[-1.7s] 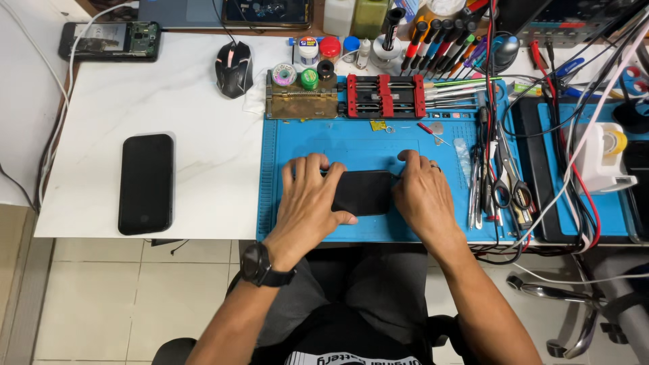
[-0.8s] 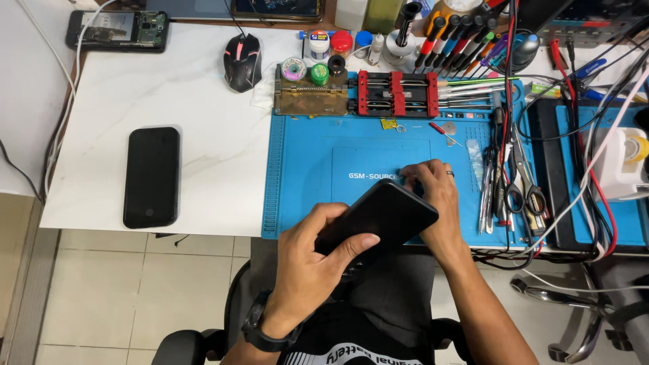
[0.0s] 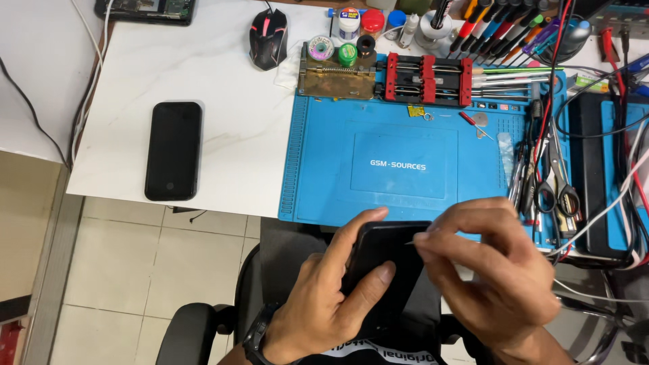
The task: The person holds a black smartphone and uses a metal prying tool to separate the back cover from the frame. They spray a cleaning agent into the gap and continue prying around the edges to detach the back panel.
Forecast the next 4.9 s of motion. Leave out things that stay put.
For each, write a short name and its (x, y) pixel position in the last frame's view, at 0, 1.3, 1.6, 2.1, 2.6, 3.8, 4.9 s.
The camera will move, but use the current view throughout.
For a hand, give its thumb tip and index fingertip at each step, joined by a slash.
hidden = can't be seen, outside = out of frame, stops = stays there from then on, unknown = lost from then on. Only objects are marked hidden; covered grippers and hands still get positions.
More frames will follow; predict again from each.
black smartphone with three rear cameras: (383, 279) (374, 293) (374, 295) (369, 279) (352, 254) (346, 257) (347, 251)
small metal prying blade: (414, 242) hidden hidden hidden (431, 174) stops
left hand: (388, 275)/(383, 214) (387, 295)/(383, 234) (387, 300)/(384, 239) (374, 273)/(369, 216) (352, 247)/(342, 202) (343, 240)/(335, 199) (345, 234)/(334, 198)
right hand: (421, 246)/(427, 243) (401, 262)/(398, 258) (401, 268)/(396, 258) (407, 238)/(403, 229) (448, 168)/(447, 155) (503, 123)/(494, 120) (572, 173)/(566, 165)

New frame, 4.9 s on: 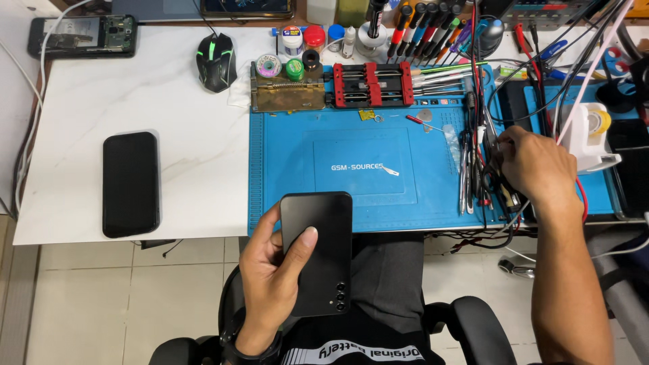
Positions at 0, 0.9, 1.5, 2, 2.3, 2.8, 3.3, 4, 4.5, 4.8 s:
black smartphone with three rear cameras: (316, 254) (333, 262) (325, 262) (340, 323) (333, 344) (333, 347) (330, 345) (343, 353) (347, 356) (349, 356)
cream utility knife: hidden (499, 184) (515, 155) (426, 238) (368, 292) hidden hidden (388, 306) (453, 293) (458, 283)
black-handled scissors: (497, 172) (474, 173) stops
left hand: (312, 238)/(298, 205) (330, 257)/(316, 216) (322, 244)/(307, 210) (337, 313)/(335, 278) (332, 339)/(334, 289) (339, 350)/(334, 292) (340, 354)/(332, 294) (351, 362)/(340, 300) outside/(349, 303) outside/(349, 305)
right hand: (511, 153)/(506, 147) (494, 162)/(497, 156) (509, 157)/(514, 150) (393, 274)/(370, 247) (373, 296)/(347, 295) (362, 303)/(340, 301) (364, 307)/(341, 299) (369, 299)/(344, 295) (371, 312)/(351, 299) (371, 323)/(349, 300)

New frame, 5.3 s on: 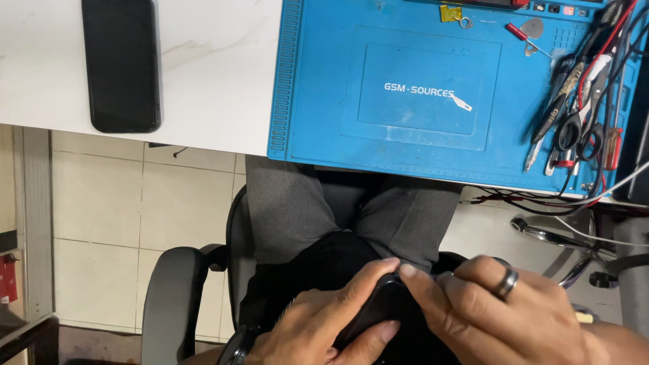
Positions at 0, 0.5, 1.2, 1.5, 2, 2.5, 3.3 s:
black smartphone with three rear cameras: (377, 317) (381, 321) (383, 319) (382, 321) (383, 320) (388, 327) (385, 326)
cream utility knife: (582, 317) (588, 316) (595, 314) (596, 316) (598, 320) (590, 334) (577, 356)
left hand: (389, 338)/(387, 259) (390, 340)/(386, 263) (393, 340)/(395, 261) (391, 345)/(391, 261) (392, 346)/(391, 261) (397, 349)/(394, 274) (395, 349)/(396, 269)
right hand: (438, 297)/(411, 274) (429, 309)/(399, 272) (433, 293)/(416, 273) (434, 307)/(407, 277) (441, 301)/(411, 276) (439, 325)/(412, 296) (443, 323)/(411, 287)

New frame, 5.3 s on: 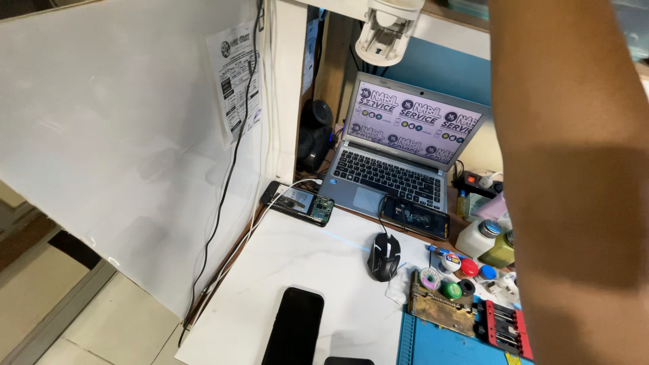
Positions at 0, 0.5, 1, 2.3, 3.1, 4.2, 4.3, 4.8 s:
green cleaner spray can: hidden hidden outside outside outside (485, 352) (493, 359) (497, 364)

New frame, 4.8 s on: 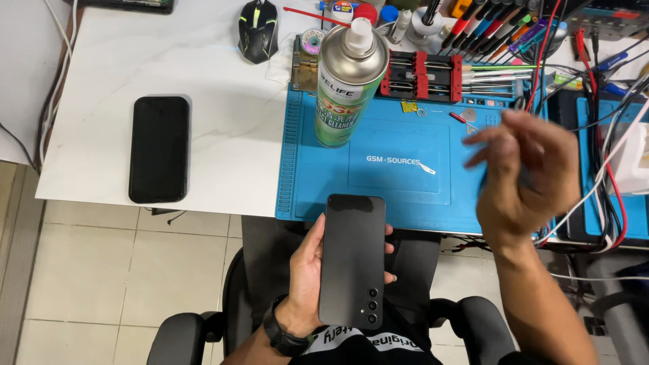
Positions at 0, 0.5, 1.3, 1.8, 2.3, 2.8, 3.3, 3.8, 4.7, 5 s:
black smartphone with three rear cameras: (352, 262) (370, 261) (361, 255) (365, 261) (370, 266) (374, 257) (370, 254) (359, 257) (369, 285) (369, 298)
left hand: (325, 221)/(378, 220) (341, 223)/(402, 230) (322, 223)/(374, 215) (329, 223)/(386, 222) (343, 220)/(407, 232) (344, 224)/(407, 229) (340, 217)/(400, 216) (325, 227)/(370, 220) (341, 245)/(399, 254) (347, 256)/(401, 265)
right hand: (502, 145)/(507, 130) (402, 289)/(402, 272) (394, 290)/(391, 274) (394, 289)/(391, 279) (396, 292)/(392, 278) (396, 290)/(396, 271) (398, 287)/(395, 269) (395, 286)/(391, 276) (440, 342)/(442, 269) (434, 337)/(424, 256)

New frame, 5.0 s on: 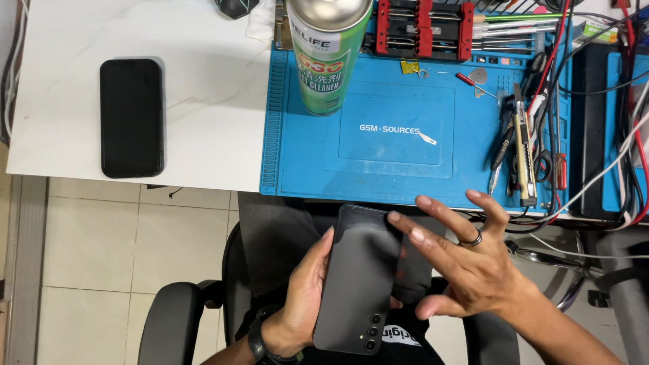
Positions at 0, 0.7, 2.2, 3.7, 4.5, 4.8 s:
black smartphone with three rear cameras: (358, 279) (360, 283) (345, 272) (349, 265) (360, 276) (339, 269)
left hand: (335, 235)/(394, 244) (345, 237)/(401, 244) (314, 230)/(378, 238) (316, 223)/(378, 229) (334, 237)/(384, 237) (305, 229)/(366, 239)
right hand: (423, 324)/(415, 238) (390, 313)/(369, 219) (411, 297)/(399, 210) (413, 303)/(410, 239) (377, 285)/(377, 215) (429, 183)/(441, 145)

